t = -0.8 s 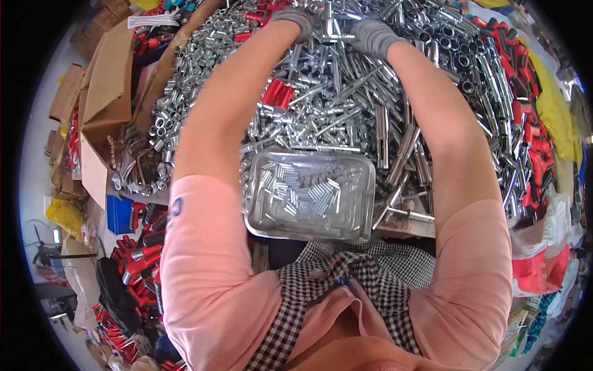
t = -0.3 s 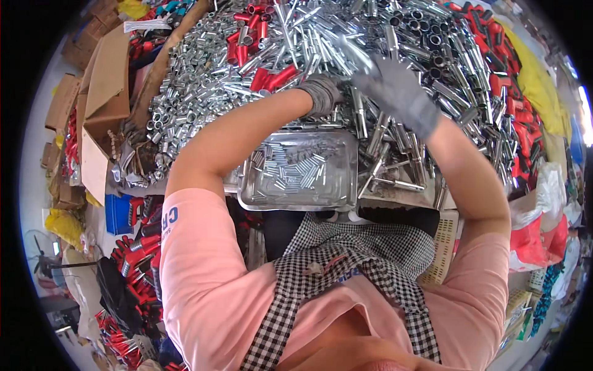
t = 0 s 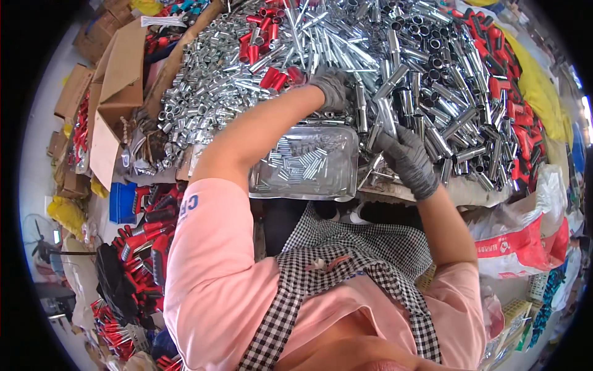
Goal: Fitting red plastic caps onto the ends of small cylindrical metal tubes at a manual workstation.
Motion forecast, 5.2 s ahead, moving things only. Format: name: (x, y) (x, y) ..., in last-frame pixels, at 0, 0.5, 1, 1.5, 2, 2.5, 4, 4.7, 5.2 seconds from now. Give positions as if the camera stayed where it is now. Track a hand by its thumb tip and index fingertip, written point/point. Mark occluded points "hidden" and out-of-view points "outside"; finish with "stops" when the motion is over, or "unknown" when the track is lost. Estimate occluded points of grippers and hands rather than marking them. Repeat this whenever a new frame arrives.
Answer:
slim chrome socket tube: (387, 119) (367, 145) (353, 168) (355, 187) (388, 204) hidden (380, 202) (392, 172) (378, 200)
medium chrome socket tube: hidden hidden hidden (278, 143) (339, 182) (355, 222) (354, 196) (378, 155) (353, 187)
wide chrome socket tube: (313, 65) (313, 65) (313, 65) (313, 65) (313, 65) (313, 65) (313, 65) (314, 119) (314, 174)
left hand: (345, 104)/(347, 93) (351, 109)/(346, 86) (337, 85)/(326, 76) (284, 153)/(283, 137) (332, 187)/(326, 166) (358, 233)/(363, 219) (350, 207)/(356, 186) (319, 70)/(308, 61) (290, 159)/(286, 150)
right hand: (377, 141)/(376, 144) (357, 162)/(361, 158) (351, 183)/(357, 177) (362, 211)/(357, 187) (389, 221)/(386, 200) (352, 248)/(353, 195) (370, 213)/(377, 178) (389, 184)/(390, 173) (369, 208)/(373, 190)

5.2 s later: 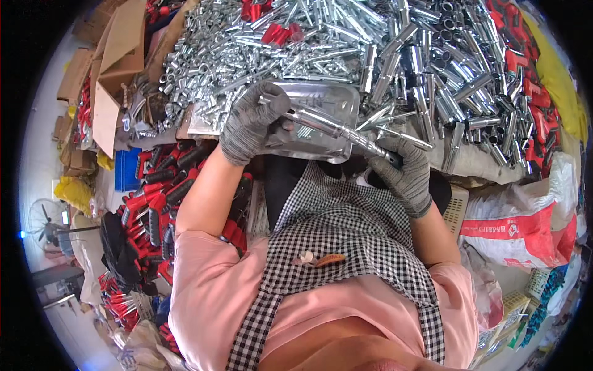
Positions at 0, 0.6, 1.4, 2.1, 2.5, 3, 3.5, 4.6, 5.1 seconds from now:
wide chrome socket tube: (313, 120) (324, 173) (329, 160) (334, 155) (336, 155) (364, 131) (350, 140) (365, 171) (381, 180)
left hand: (288, 103)/(285, 96) (298, 143)/(307, 159) (310, 130)/(318, 151) (307, 125)/(319, 145) (314, 126)/(313, 121) (267, 91)/(264, 85) (322, 118)/(321, 110) (350, 187)/(334, 172) (364, 194)/(353, 182)
right hand: (373, 162)/(379, 144) (333, 197)/(353, 172) (331, 181)/(335, 162) (337, 182)/(348, 138) (339, 174)/(346, 147) (368, 152)/(379, 130) (357, 158)/(369, 131) (374, 183)/(375, 153) (388, 192)/(389, 165)

